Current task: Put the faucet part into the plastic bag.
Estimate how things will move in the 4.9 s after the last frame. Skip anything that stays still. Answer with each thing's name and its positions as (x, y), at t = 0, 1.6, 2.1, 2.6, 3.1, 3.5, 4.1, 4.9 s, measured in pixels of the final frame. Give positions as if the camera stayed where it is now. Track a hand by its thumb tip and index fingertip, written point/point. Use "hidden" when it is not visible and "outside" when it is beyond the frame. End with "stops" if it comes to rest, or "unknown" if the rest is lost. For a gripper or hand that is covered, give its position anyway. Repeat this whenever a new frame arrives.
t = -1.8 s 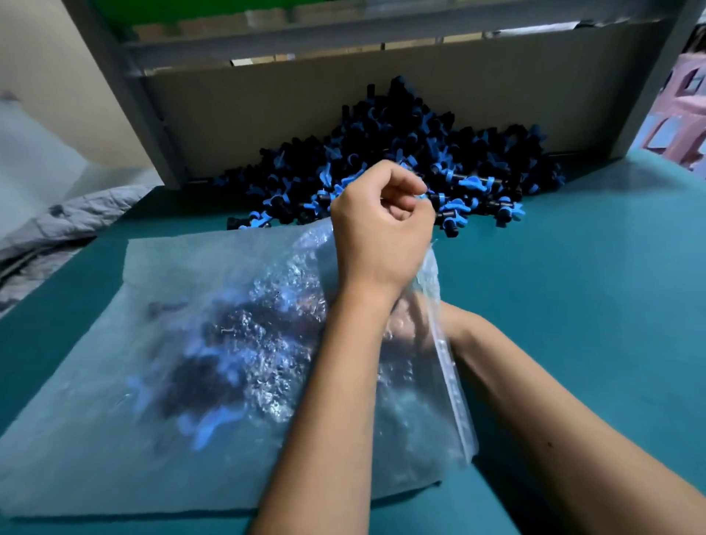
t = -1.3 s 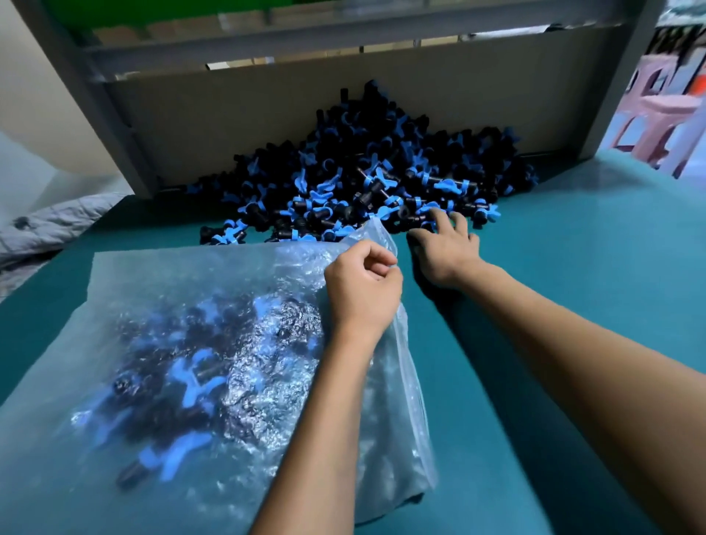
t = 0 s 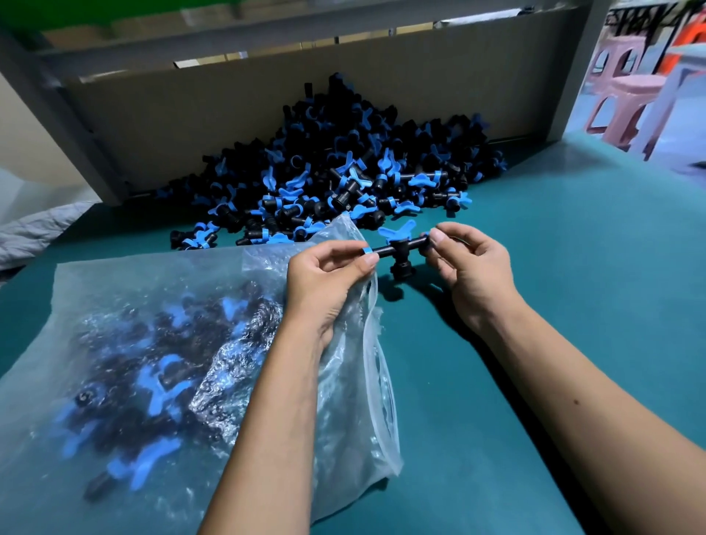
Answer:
translucent plastic bag: (193, 386) (187, 392) (168, 397) (183, 397) (197, 378) (192, 380) stops
black and blue faucet part: (399, 248) (365, 281) (246, 287) hidden hidden hidden hidden hidden
black and blue faucet part: (453, 202) (453, 202) (453, 202) (453, 202) (445, 211) (436, 219) (397, 255) (389, 260)
left hand: (374, 264)/(368, 249) (335, 228)/(335, 234) (324, 193)/(325, 202) (359, 234)/(350, 237) (375, 259)/(365, 257) (376, 255)/(364, 244) (384, 267)/(382, 261) (379, 270)/(371, 259)
right hand: (431, 236)/(437, 233) (379, 291)/(378, 278) (316, 289)/(329, 293) (395, 231)/(381, 223) (405, 225)/(411, 180) (410, 217)/(419, 213) (417, 230)/(411, 244) (400, 264)/(408, 247)

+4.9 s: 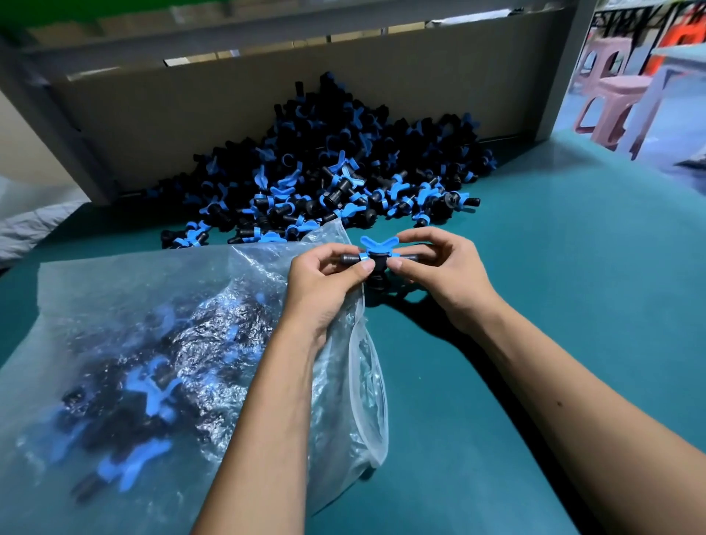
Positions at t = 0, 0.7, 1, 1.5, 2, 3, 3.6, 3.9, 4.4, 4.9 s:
black and blue faucet part: (379, 257) (394, 231) (416, 216) (356, 287) hidden hidden hidden hidden hidden hidden
black and blue faucet part: hidden hidden hidden hidden hidden (397, 250) (385, 259) (391, 246) (389, 247) (423, 220)
left hand: (370, 267)/(362, 256) (390, 236)/(362, 243) (362, 278)/(353, 253) (329, 206)/(332, 207) (335, 219)/(337, 220) (379, 258)/(369, 240) (382, 269)/(374, 255) (371, 258)/(358, 250) (370, 254)/(361, 254) (393, 258)/(361, 242)
right hand: (391, 261)/(398, 244) (403, 240)/(402, 243) (429, 232)/(423, 235) (331, 310)/(331, 302) (354, 249)/(338, 248) (421, 231)/(418, 236) (392, 256)/(399, 248) (422, 235)/(427, 233) (415, 234)/(425, 238) (435, 229)/(422, 240)

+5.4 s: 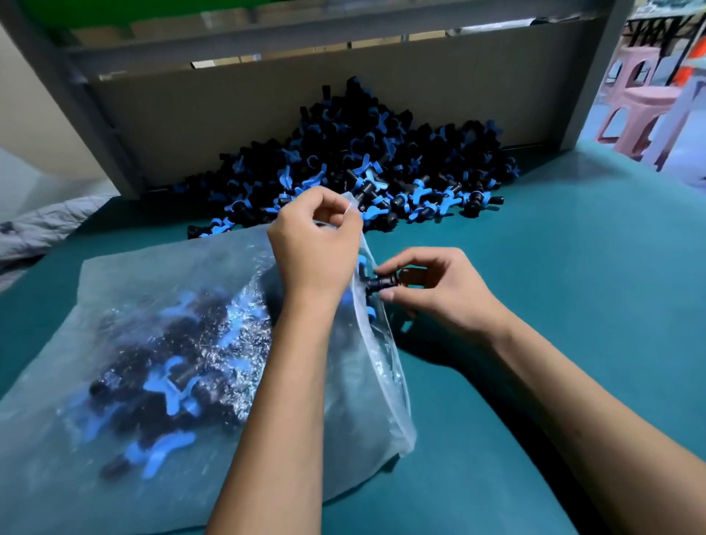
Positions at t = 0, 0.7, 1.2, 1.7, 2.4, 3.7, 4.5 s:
black and blue faucet part: hidden hidden hidden hidden (451, 215) (403, 260) (453, 224)
left hand: (347, 212)/(351, 216) (362, 239)/(361, 233) (358, 265)/(361, 256) (359, 264)/(364, 256) (364, 261)/(361, 247) (392, 269)/(389, 257) (410, 280)/(393, 244)
right hand: (380, 295)/(381, 277) (381, 235)/(373, 228) (366, 246)/(351, 223) (453, 239)/(452, 233) (437, 212)/(438, 209) (418, 250)/(425, 258) (458, 232)/(444, 239)

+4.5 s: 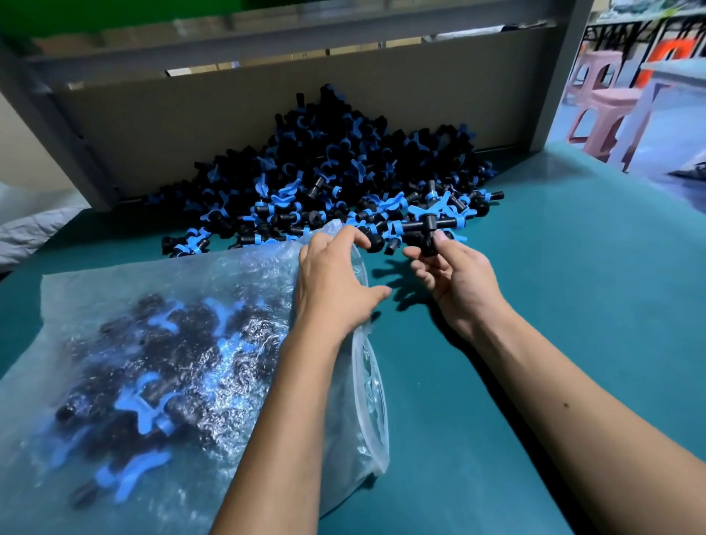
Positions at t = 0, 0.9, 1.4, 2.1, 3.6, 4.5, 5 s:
translucent plastic bag: (185, 388) (172, 392) (173, 399) (187, 393) (187, 393) (202, 386) (193, 392)
black and blue faucet part: hidden (431, 249) (431, 249) (395, 254) (392, 262) (415, 243) (352, 278)
left hand: (388, 283)/(370, 249) (342, 211)/(350, 206) (351, 242)/(359, 236) (379, 246)/(370, 263) (363, 272)/(359, 265) (355, 302)/(347, 275) (313, 234)/(318, 237)
right hand: (433, 235)/(420, 242) (329, 243)/(335, 273) (371, 262)/(353, 261) (401, 279)/(400, 242) (418, 251)/(426, 241) (420, 251)/(405, 247) (368, 290)/(371, 275)

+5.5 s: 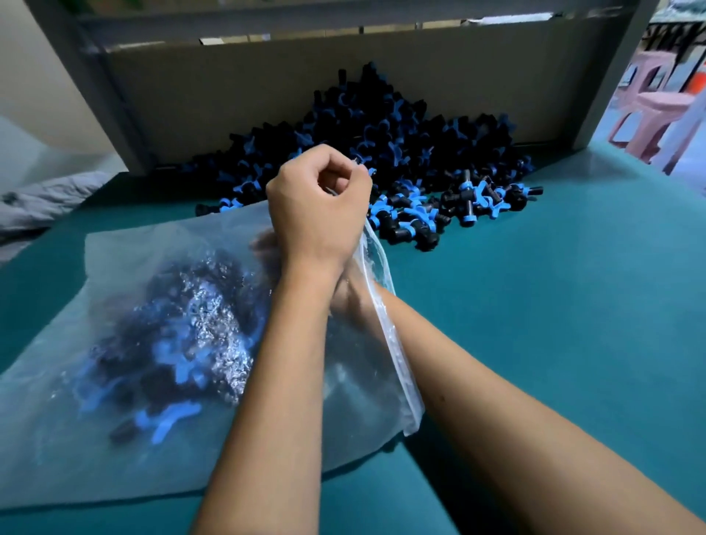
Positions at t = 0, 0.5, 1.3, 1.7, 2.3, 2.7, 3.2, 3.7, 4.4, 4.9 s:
black and blue faucet part: (417, 233) (414, 233) (431, 229) (422, 250) (421, 245) (408, 230) (465, 216) (421, 239) hidden hidden
left hand: (353, 170)/(357, 183) (359, 239)/(360, 218) (402, 242)/(398, 235) (408, 259)/(403, 247) (401, 256)/(397, 248) (391, 235)/(385, 240) (407, 277)/(395, 248) (363, 228)/(363, 224) (355, 182)/(353, 186) (379, 241)/(381, 235)
right hand: (335, 222)/(316, 234) (421, 249)/(420, 228) (443, 237)/(433, 234) (433, 243)/(427, 249) (435, 244)/(432, 240) (424, 245)/(441, 243) (471, 226)/(453, 234) (428, 259)/(434, 244) (336, 232)/(329, 241) (420, 241)/(416, 230)

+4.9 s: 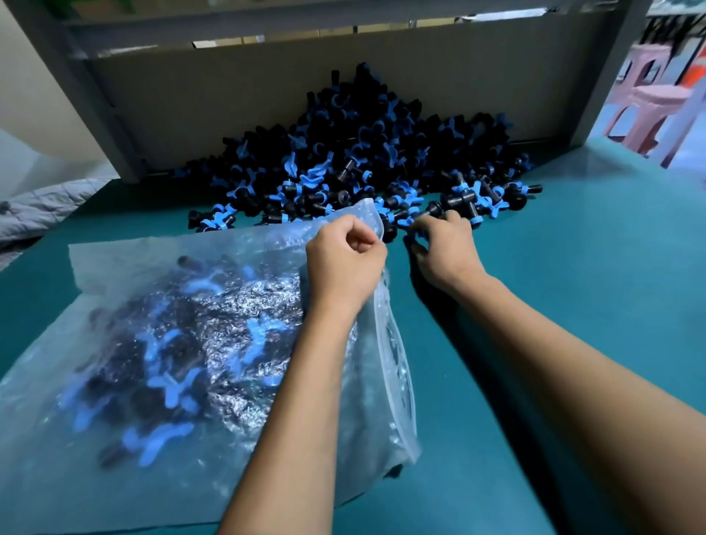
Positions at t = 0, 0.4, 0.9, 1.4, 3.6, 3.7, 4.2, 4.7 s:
translucent plastic bag: (204, 370) (206, 368) (206, 368) (206, 368) (202, 371) (204, 371) (221, 361) (259, 351)
black and blue faucet part: (419, 228) (428, 246) (419, 253) (418, 258) hidden hidden hidden hidden
black and blue faucet part: hidden (449, 210) (449, 210) (449, 210) (449, 210) (449, 210) (434, 236) (415, 240)
left hand: (376, 246)/(378, 239) (407, 251)/(401, 228) (413, 261)/(396, 251) (408, 260)/(400, 254) (363, 213)/(369, 209) (372, 232)/(378, 229) (383, 240)/(389, 244) (409, 262)/(398, 252)
right hand: (418, 244)/(414, 232) (458, 234)/(451, 236) (426, 245)/(425, 253) (417, 261)/(424, 257) (390, 235)/(381, 230) (411, 229)/(409, 215) (443, 244)/(432, 241) (424, 253)/(436, 225)

